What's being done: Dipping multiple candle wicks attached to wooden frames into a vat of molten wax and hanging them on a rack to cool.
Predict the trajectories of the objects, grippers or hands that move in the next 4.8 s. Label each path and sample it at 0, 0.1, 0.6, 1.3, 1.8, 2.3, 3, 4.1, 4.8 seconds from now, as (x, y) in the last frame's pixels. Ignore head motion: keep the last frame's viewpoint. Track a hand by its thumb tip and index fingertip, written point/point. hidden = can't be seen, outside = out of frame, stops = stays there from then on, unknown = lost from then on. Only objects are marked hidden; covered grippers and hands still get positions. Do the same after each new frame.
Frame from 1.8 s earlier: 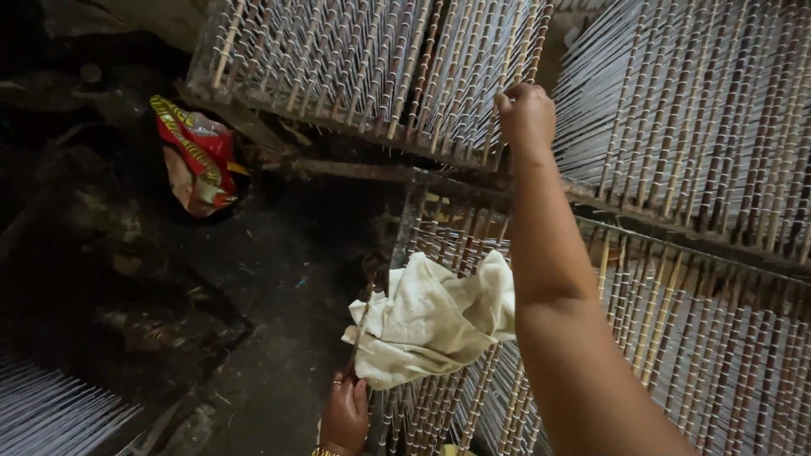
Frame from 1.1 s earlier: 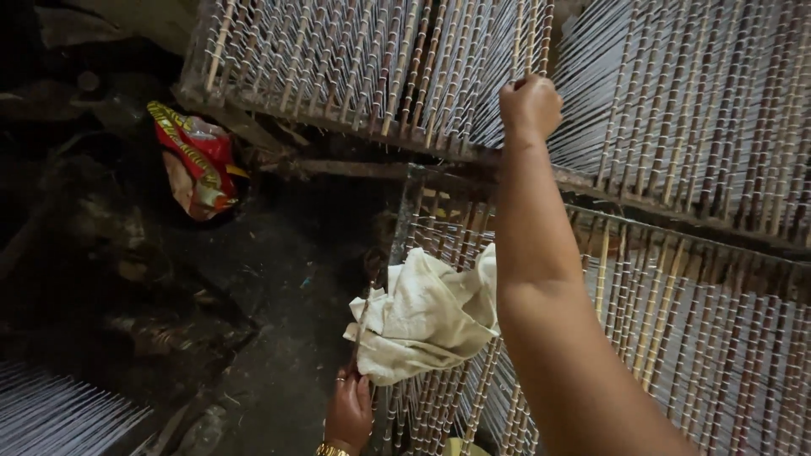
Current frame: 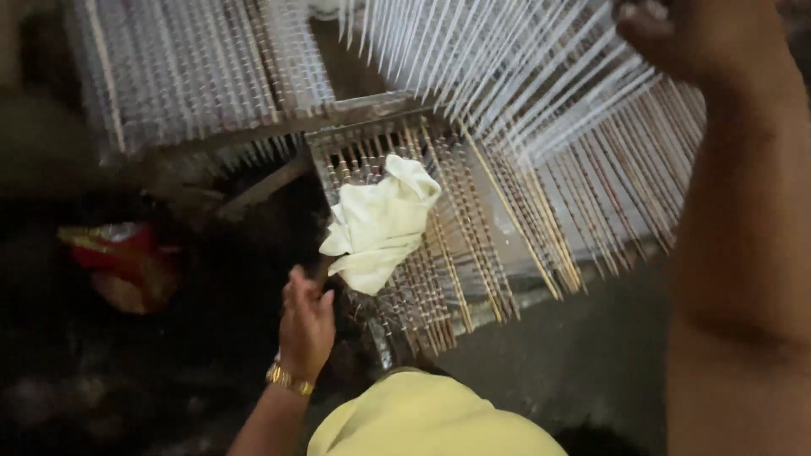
bunch of three wooden rods with hanging wicks: (599, 33) (634, 35) outside outside outside outside outside outside outside
wax-coated stick: hidden hidden (564, 282) (718, 426) outside outside outside (737, 386) outside
left hand: (331, 296)/(304, 271) (350, 288)/(335, 256) (558, 315)/(553, 305) (682, 447)/(677, 442) outside outside outside (644, 414)/(664, 395) (655, 444)/(688, 430)

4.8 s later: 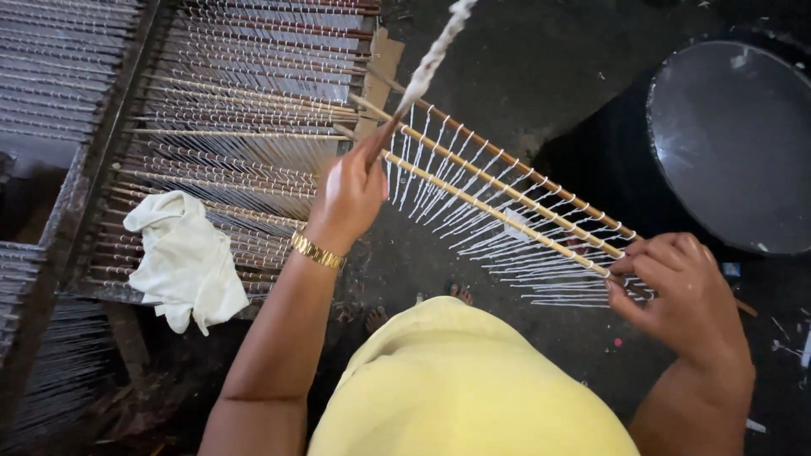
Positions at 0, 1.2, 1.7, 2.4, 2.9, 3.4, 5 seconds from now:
bunch of three wooden rods with hanging wicks: (494, 181) (601, 189) outside outside outside outside outside
wax-coated stick: (424, 72) (610, 85) (504, 76) (469, 148) (519, 150) (530, 169) hidden
left hand: (377, 161)/(386, 125) (505, 166)/(550, 110) (509, 144)/(510, 135) (452, 182)/(442, 188) (512, 182)/(500, 197) (525, 204)/(515, 206) unknown
right hand: (615, 287)/(616, 274) (702, 311)/(714, 302) outside outside outside outside outside

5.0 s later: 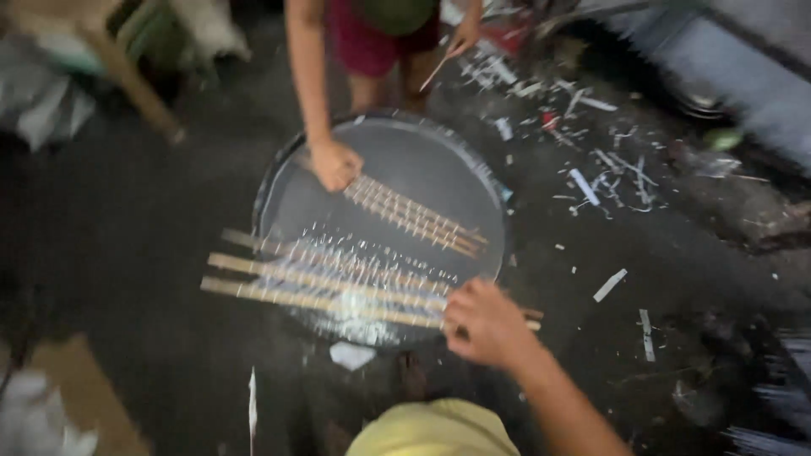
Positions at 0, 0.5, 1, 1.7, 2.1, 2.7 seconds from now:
bunch of three wooden rods with hanging wicks: (361, 284) (372, 271) (343, 212) (349, 220) (354, 222) (377, 160)
wax-coated stick: hidden hidden (250, 420) outside (249, 421) (373, 225)
right hand: (451, 329)/(452, 325) (453, 310)/(452, 309) (443, 267)/(450, 259) (417, 256)/(419, 253) (415, 256)/(417, 253) (453, 199)/(466, 190)

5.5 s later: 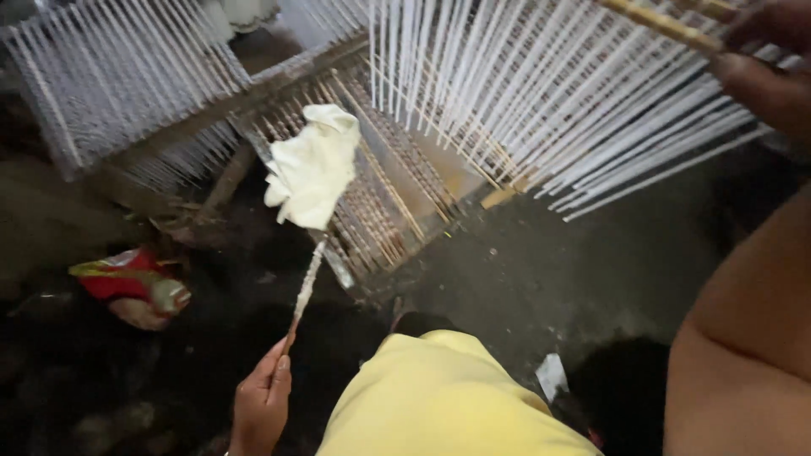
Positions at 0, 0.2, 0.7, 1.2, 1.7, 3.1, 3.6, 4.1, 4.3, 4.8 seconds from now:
bunch of three wooden rods with hanging wicks: (672, 15) outside outside outside hidden outside outside outside (283, 3) (283, 3)
wax-coated stick: (305, 291) (293, 272) (245, 215) (122, 167) (62, 140) hidden hidden hidden (96, 108) (84, 132)
left hand: (283, 362)/(285, 340) (267, 342)/(269, 322) (213, 257)/(226, 240) (70, 213)/(84, 196) (10, 183)/(25, 168) unknown
right hand: (719, 63)/(723, 52) outside outside outside outside (281, 19)/(288, 20) (287, 25)/(295, 28) (275, 13)/(285, 16) (249, 34)/(245, 30) (246, 63)/(246, 53)

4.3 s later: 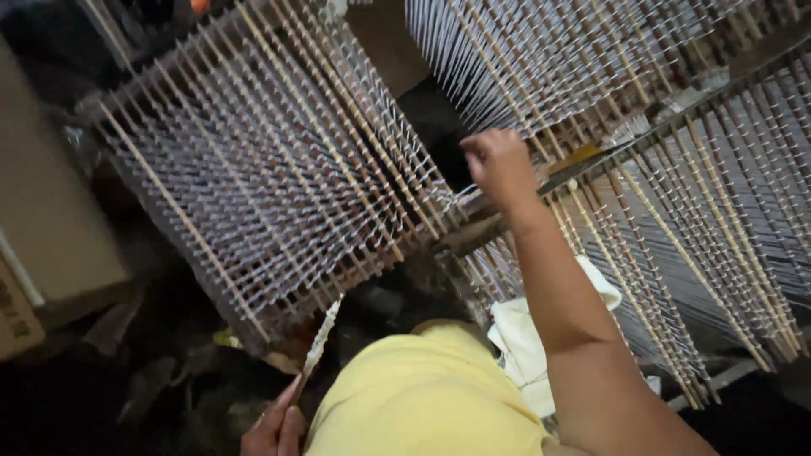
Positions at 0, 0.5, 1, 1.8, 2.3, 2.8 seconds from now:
wax-coated stick: (319, 342) (311, 373) stops
single dark rod with hanging wicks: (398, 117) (406, 126) (408, 131) (400, 135) (405, 136) (395, 131)
left hand: (292, 409)/(299, 378) (283, 444)/(287, 411) (274, 450)/(279, 416) (280, 451)/(281, 418) stops
right hand: (472, 156)/(466, 147) (466, 201)/(465, 183) (461, 203)/(461, 188) (437, 221)/(444, 204) (442, 215)/(445, 199) (433, 202)/(430, 186)

